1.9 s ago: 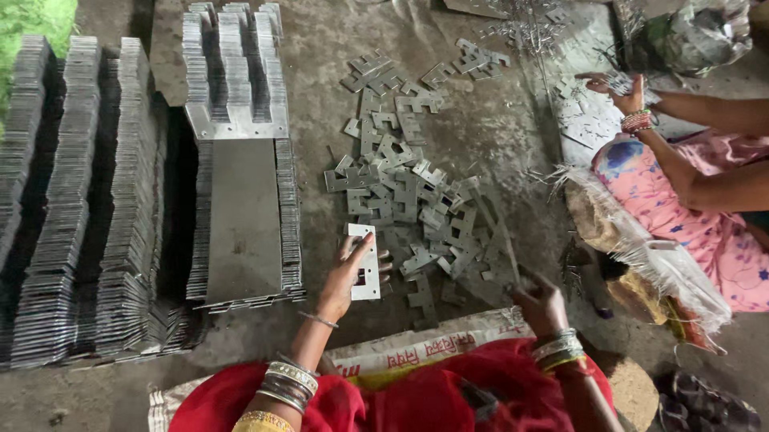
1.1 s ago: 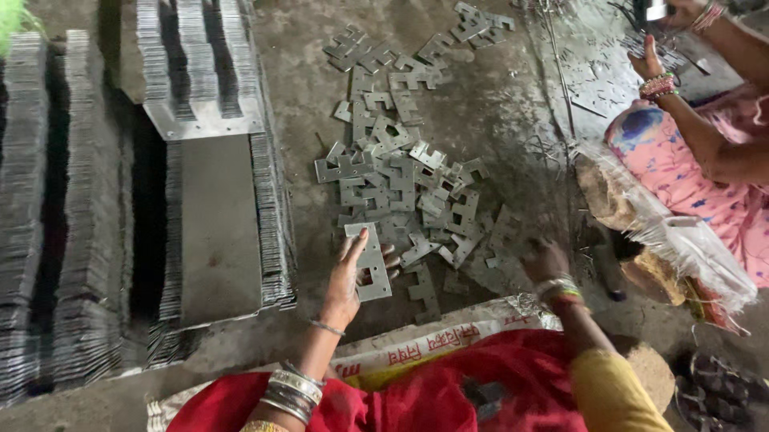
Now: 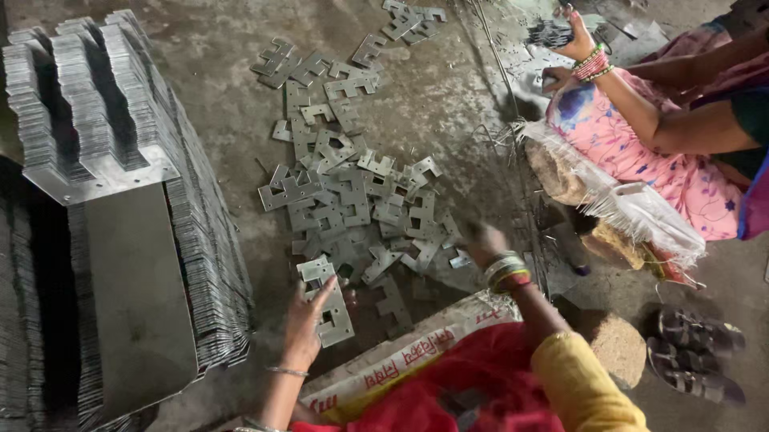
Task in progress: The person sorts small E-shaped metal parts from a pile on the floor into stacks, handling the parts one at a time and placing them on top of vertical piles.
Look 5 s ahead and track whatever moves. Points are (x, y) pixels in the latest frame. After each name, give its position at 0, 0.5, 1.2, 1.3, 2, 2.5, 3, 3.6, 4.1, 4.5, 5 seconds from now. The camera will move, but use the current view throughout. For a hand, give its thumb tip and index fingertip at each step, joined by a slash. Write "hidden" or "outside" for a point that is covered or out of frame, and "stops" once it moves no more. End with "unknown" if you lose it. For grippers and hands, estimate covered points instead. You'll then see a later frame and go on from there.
left hand: (330, 284)/(327, 272) (337, 285)/(329, 275) (341, 286)/(328, 275) (339, 287)/(327, 277) (316, 280)/(318, 275) (309, 284)/(315, 273) (311, 281)/(319, 272) (309, 282)/(323, 269) (310, 282)/(326, 276) (297, 277)/(324, 272) (287, 274)/(320, 269)
right hand: (456, 245)/(467, 225) (512, 234)/(542, 216) (515, 233)/(527, 219) (506, 234)/(516, 220) (417, 243)/(417, 230) (421, 220)/(423, 219) (396, 268)/(401, 237) (421, 239)/(425, 230) (433, 231)/(449, 229) (436, 242)/(452, 232) (389, 270)/(405, 247)

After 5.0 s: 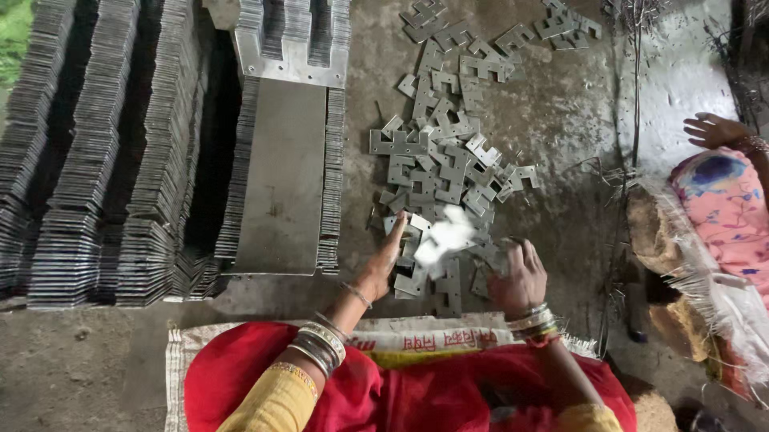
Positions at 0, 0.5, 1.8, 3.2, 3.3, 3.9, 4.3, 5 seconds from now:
bundle of E-shaped metal plates: (412, 256) (425, 249) (417, 250) (400, 240) (400, 242) (403, 243) (400, 243) (407, 247)
E-shaped metal plate: hidden hidden hidden hidden hidden (510, 226) (494, 222) hidden
left hand: (401, 219)/(417, 228) (400, 243)/(408, 211) (392, 211)/(421, 219) (370, 219)/(385, 207) (363, 218)/(396, 211) (370, 205)/(415, 217) (390, 215)/(411, 218) (396, 218)/(401, 210)
right hand: (483, 257)/(505, 242) (512, 261)/(515, 262) (535, 249)/(543, 244) (481, 241)/(497, 231) (475, 233)/(498, 222) (508, 236)/(523, 233) (512, 241)/(512, 234) (490, 230)/(498, 224)

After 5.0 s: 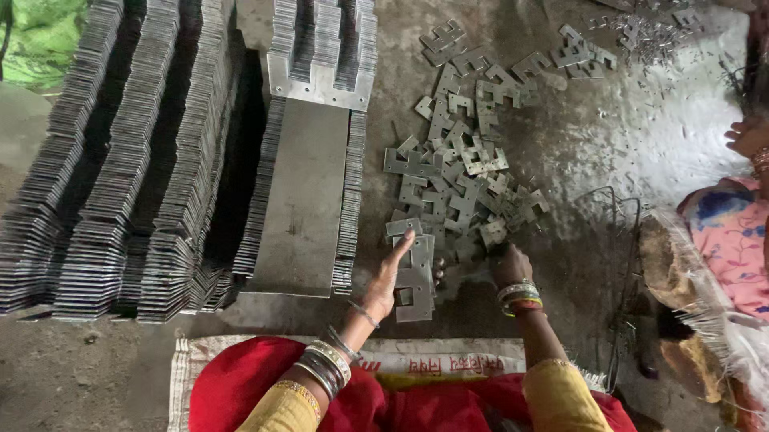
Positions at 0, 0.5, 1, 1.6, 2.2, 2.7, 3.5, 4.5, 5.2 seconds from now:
bundle of E-shaped metal plates: (412, 270) (413, 268) (407, 275) (410, 273) (410, 271) (411, 269) (410, 269) (414, 264) (399, 261)
E-shaped metal plate: (495, 238) (464, 252) hidden hidden hidden hidden hidden hidden hidden
left hand: (404, 241)/(408, 233) (407, 241)/(416, 239) (404, 246)/(411, 238) (402, 242)/(414, 239) (404, 243)/(429, 254) (409, 246)/(430, 252) (393, 249)/(422, 245) (400, 248)/(421, 250) (397, 233)/(410, 236)
right hand: (493, 257)/(501, 252) (506, 256)/(502, 242) (489, 268)/(485, 242) (502, 263)/(517, 260) (497, 256)/(508, 252) (521, 264)/(525, 257) (455, 300)/(458, 278) (437, 270)/(434, 237) (455, 266)/(464, 253)

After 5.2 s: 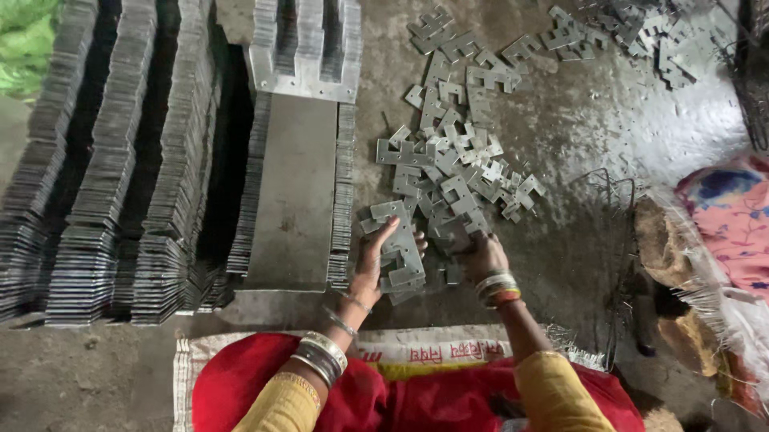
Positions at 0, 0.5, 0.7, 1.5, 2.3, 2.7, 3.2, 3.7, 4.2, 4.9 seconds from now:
bundle of E-shaped metal plates: (398, 250) (408, 253) (404, 255) (407, 259) (407, 257) (411, 256) (414, 260) (461, 202) (368, 207) (316, 194)
E-shaped metal plate: hidden hidden hidden hidden (508, 280) (481, 254) hidden hidden hidden hidden
left hand: (395, 221)/(409, 224) (397, 227)/(406, 223) (399, 222)/(418, 229) (400, 233)/(416, 225) (413, 232)/(423, 231) (415, 238)/(418, 230) (419, 245)/(430, 244) (491, 238)/(477, 165) (331, 240)/(357, 193) (304, 139)/(258, 191)
right hand: (456, 253)/(465, 239) (458, 270)/(460, 239) (462, 280)/(462, 266) (427, 251)/(426, 248) (506, 271)/(503, 270) (497, 263)/(495, 249) (521, 265)/(517, 255) (475, 260)/(493, 238) (425, 185)/(400, 167) (354, 214)/(363, 166)

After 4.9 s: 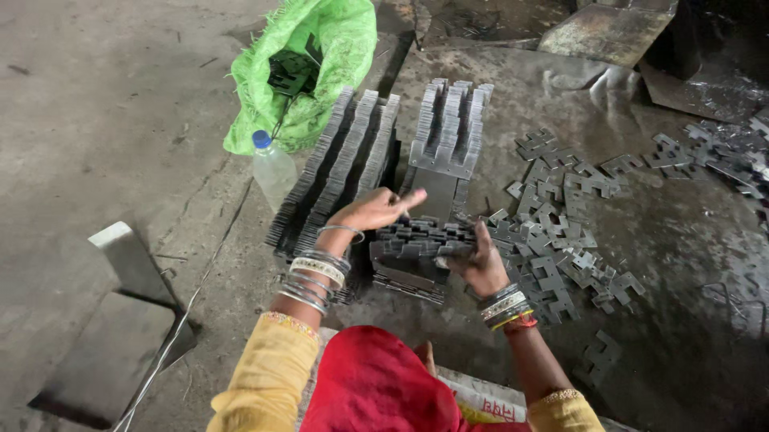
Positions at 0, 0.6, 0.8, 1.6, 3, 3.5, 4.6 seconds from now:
left hand: (422, 197)/(388, 230) (368, 180)/(405, 201) (377, 174)/(411, 195) (412, 194)/(407, 215) (443, 229)/(427, 200) (438, 224)/(424, 208) (446, 229)/(431, 216)
right hand: (448, 258)/(458, 226) (429, 268)/(464, 217) (439, 259)/(472, 219) (429, 262)/(476, 212) (510, 257)/(542, 221) outside outside

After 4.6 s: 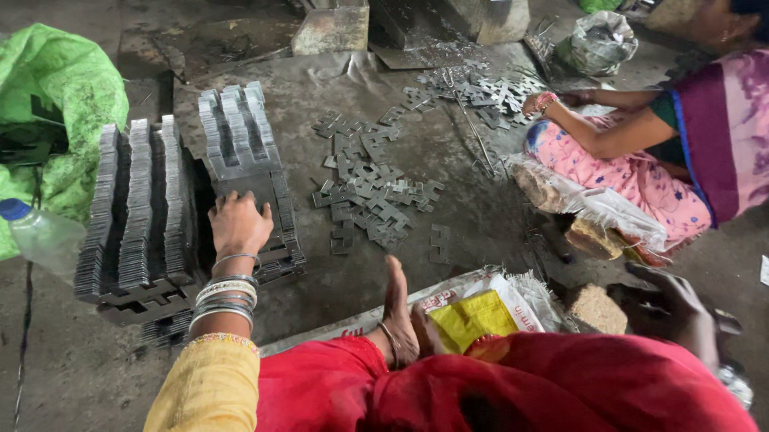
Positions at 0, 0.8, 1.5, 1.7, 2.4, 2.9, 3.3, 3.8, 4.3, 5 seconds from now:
small bundle of E-shaped metal plates: hidden hidden hidden hidden hidden (404, 253) (392, 259) (345, 299) (337, 297) (343, 295)
left hand: (268, 205)/(250, 201) (271, 221)/(254, 213) (272, 219)/(256, 215) (276, 220)/(259, 214) (274, 216)/(258, 205) (378, 262)/(375, 260) (358, 287)/(365, 293) (327, 283)/(345, 289) (322, 288)/(328, 285) (322, 283)/(336, 279)
right hand: (618, 297)/(633, 266) (504, 265)/(500, 237) (360, 209)/(360, 189) (345, 207)/(350, 184) (361, 237)/(360, 219) (409, 264)/(413, 250) (410, 264)/(400, 245) (361, 252)/(343, 234) (365, 270)/(351, 257) (385, 245)/(379, 232)

